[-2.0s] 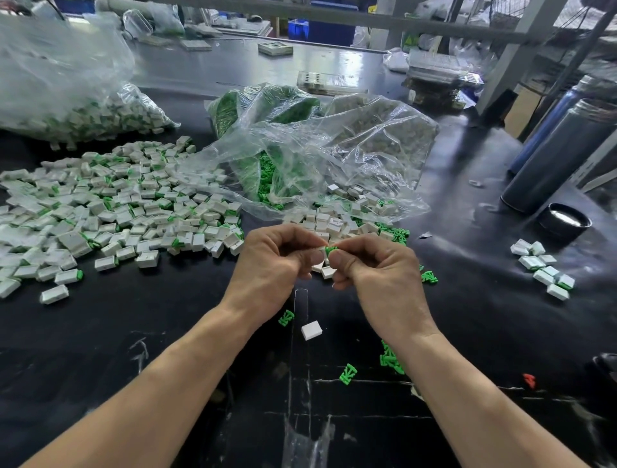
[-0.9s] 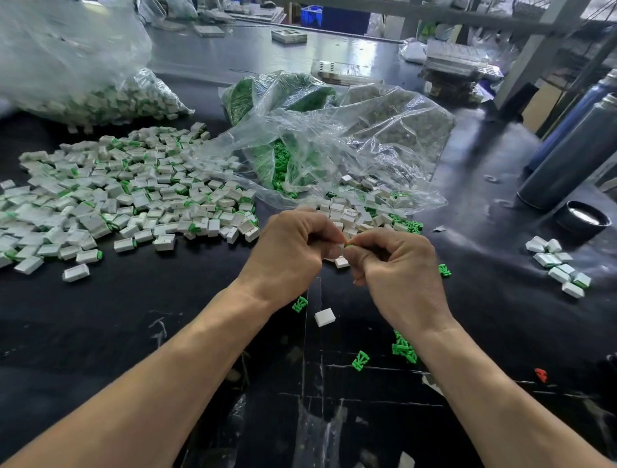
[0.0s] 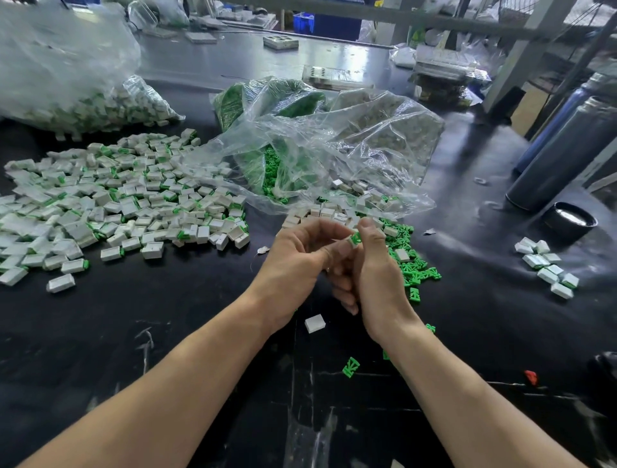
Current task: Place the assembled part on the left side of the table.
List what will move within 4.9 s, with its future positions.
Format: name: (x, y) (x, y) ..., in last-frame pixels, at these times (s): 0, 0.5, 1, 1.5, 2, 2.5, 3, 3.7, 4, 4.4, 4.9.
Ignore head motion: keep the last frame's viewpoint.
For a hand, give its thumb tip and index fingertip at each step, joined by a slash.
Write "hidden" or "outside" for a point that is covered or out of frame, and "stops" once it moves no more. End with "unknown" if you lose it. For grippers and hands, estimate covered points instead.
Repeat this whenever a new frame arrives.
white plastic housing: (348, 241) (347, 244) (354, 243) (348, 243) (348, 240) (330, 236) (337, 241) (335, 245) (327, 238) (331, 242) (325, 240)
green plastic clip: (355, 237) (351, 241) (358, 241) (355, 240) (352, 238) (335, 235) (341, 243) (338, 246) (332, 238) (336, 242) (330, 241)
left hand: (347, 244)/(349, 241) (350, 248)/(356, 246) (356, 248)/(357, 246) (353, 247)/(353, 247) (349, 244)/(347, 241) (333, 241)/(335, 232) (333, 251)/(339, 237) (332, 254)/(338, 239) (325, 244)/(329, 232) stops
right hand: (365, 213)/(330, 264) (358, 226)/(319, 244) (360, 224)/(323, 242) (363, 231)/(323, 251) (364, 214)/(328, 261) (338, 236)/(336, 233) (347, 240)/(347, 243) (336, 249)/(341, 250) (348, 235)/(350, 235) (337, 244)/(339, 247) (362, 235)/(364, 238)

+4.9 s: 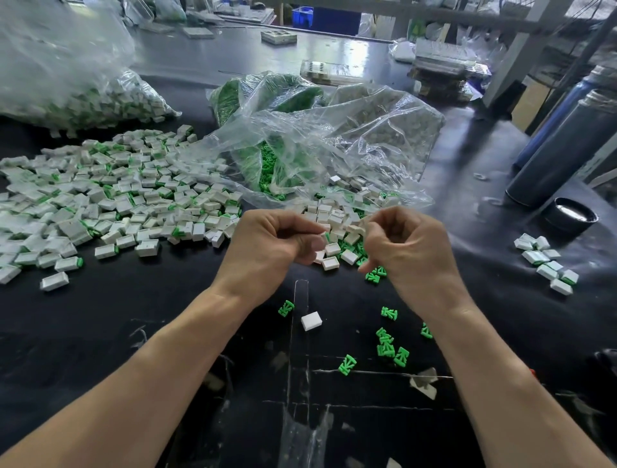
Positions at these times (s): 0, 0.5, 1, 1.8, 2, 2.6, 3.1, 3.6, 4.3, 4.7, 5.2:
white plastic housing: (321, 236) (326, 239) (324, 243) (325, 243) (326, 242) (330, 248) hidden hidden hidden hidden hidden
green plastic clip: (326, 237) (330, 238) (327, 243) (329, 243) (330, 242) (336, 249) hidden hidden hidden hidden hidden
white plastic housing: hidden hidden hidden hidden hidden hidden (314, 254) (314, 254) (311, 255) (314, 248) (317, 238)
left hand: (324, 244)/(327, 232) (325, 247)/(329, 232) (324, 250)/(333, 238) (328, 247)/(332, 240) (332, 247)/(333, 239) (331, 251)/(332, 245) (235, 205)/(235, 195) (283, 230)/(286, 223) (311, 254)/(311, 241) (316, 254)/(312, 247) (308, 254)/(305, 244)
right hand: (359, 232)/(361, 235) (331, 246)/(334, 236) (329, 251)/(334, 245) (336, 248)/(332, 237) (336, 249)/(331, 237) (352, 234)/(346, 228) (363, 235)/(357, 233) (371, 238)/(370, 240) (351, 260)/(362, 258) (362, 242)/(364, 248) (355, 236)/(348, 234)

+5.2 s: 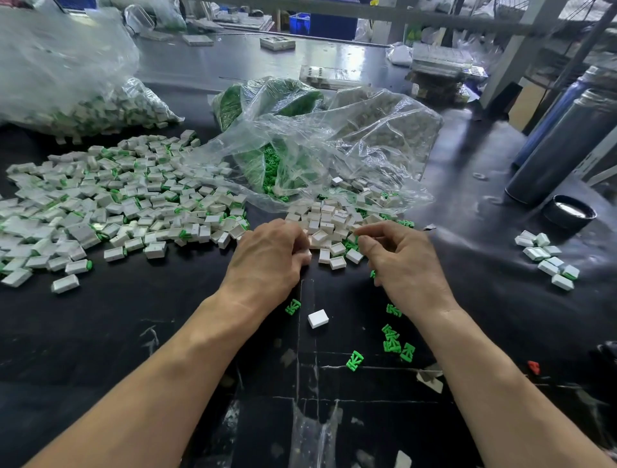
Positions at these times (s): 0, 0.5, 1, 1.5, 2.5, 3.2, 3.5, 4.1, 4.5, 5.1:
white plastic housing: (322, 238) (326, 227) (329, 232) (333, 234) (330, 244) (330, 238) (346, 244) (350, 247) stops
green plastic clip: (353, 237) (348, 224) (340, 231) (339, 232) (335, 243) (334, 237) (353, 241) stops
left hand: (312, 253)/(310, 244) (318, 235)/(330, 222) (320, 228)/(334, 226) (334, 240)/(342, 231) (325, 251)/(333, 242) (326, 247)/(330, 240) (344, 246)/(342, 247) (353, 254)/(352, 254) stops
right hand: (359, 235)/(352, 233) (348, 230)/(353, 220) (340, 237)/(344, 229) (340, 237)/(342, 232) (337, 248)/(337, 246) (340, 236)/(336, 239) (362, 208)/(326, 267) (366, 229)/(329, 254) (361, 227)/(328, 244) (364, 229)/(330, 254)

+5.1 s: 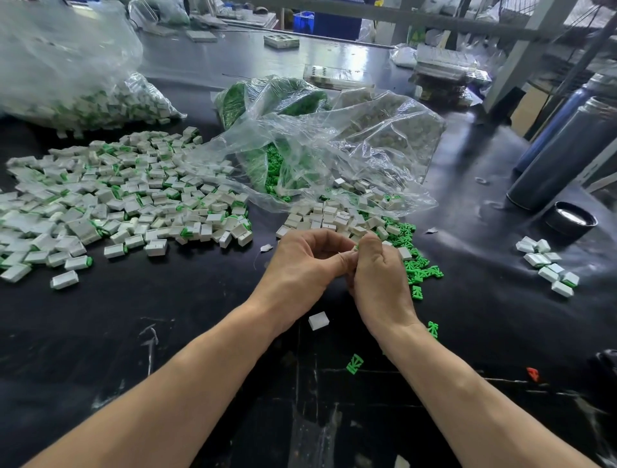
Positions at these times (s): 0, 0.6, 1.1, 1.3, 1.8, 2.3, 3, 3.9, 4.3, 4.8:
white plastic housing: (354, 250) (356, 248) (333, 238) (333, 246) (333, 253) (328, 242) hidden hidden hidden hidden
green plastic clip: (357, 247) (360, 247) (337, 238) (336, 245) (335, 243) (333, 242) hidden hidden hidden hidden
white plastic housing: hidden hidden hidden hidden hidden hidden (286, 243) (290, 240) (293, 245) (324, 231)
left hand: (357, 257)/(356, 254) (359, 255)/(356, 254) (337, 245)/(334, 240) (337, 250)/(336, 244) (329, 257)/(334, 250) (327, 250)/(329, 240) (276, 223)/(275, 215) (300, 236)/(285, 234) (311, 245)/(306, 234) (333, 239)/(332, 226)
right hand: (367, 232)/(332, 256) (367, 232)/(333, 255) (342, 239)/(338, 235) (340, 246)/(338, 240) (335, 253)/(341, 256) (338, 246)/(336, 246) (345, 246)/(344, 254) (383, 247)/(381, 249) (372, 250)/(377, 251) (365, 232)/(369, 234)

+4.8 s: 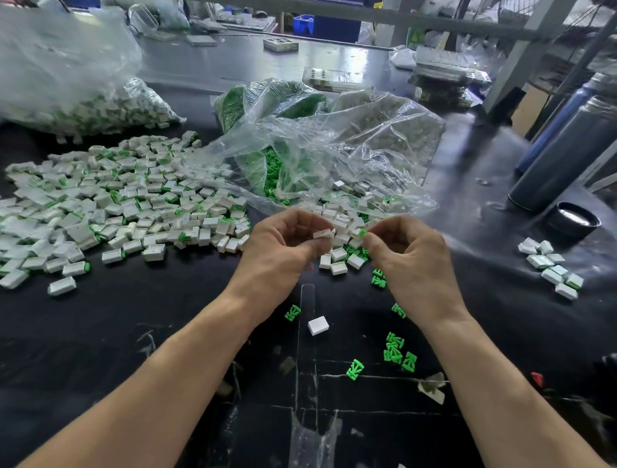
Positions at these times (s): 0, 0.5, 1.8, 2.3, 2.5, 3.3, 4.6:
white plastic housing: (323, 234) (325, 233) (334, 242) (331, 251) (331, 253) (332, 248) (355, 251)
green plastic clip: (363, 234) (351, 230) (342, 239) (337, 249) (337, 251) (338, 246) (360, 248)
left hand: (332, 243)/(331, 230) (334, 244)/(331, 232) (343, 246)/(336, 242) (332, 259)/(333, 253) (329, 261)/(333, 256) (330, 254)/(332, 249) (358, 257)/(358, 257)
right hand: (364, 235)/(368, 237) (356, 236)/(359, 225) (345, 241)/(346, 237) (339, 252)/(338, 249) (339, 254)/(335, 249) (342, 247)/(339, 248) (363, 240)/(323, 240)

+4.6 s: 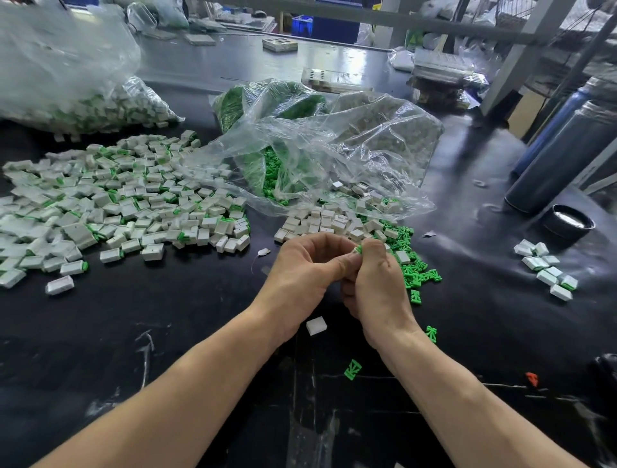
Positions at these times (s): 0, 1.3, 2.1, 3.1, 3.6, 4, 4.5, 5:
white plastic housing: (354, 252) (331, 246) (332, 248) hidden hidden hidden hidden hidden
green plastic clip: (359, 249) (334, 246) (336, 247) hidden hidden hidden hidden hidden
white plastic housing: (281, 235) (281, 235) (281, 235) (281, 235) (289, 247) (295, 256) (305, 260) (307, 256)
left hand: (357, 257)/(356, 257) (336, 251)/(332, 246) (334, 255)/(334, 245) (253, 220)/(254, 212) (283, 240)/(290, 231) (300, 255)/(295, 241) (311, 261)/(303, 254) (317, 260)/(311, 251)
right hand: (362, 241)/(322, 241) (337, 249)/(336, 245) (338, 247)/(338, 249) (370, 245)/(370, 255) (380, 245)/(382, 252) (365, 263)/(374, 265) (348, 256)/(351, 254) (370, 279)/(377, 274)

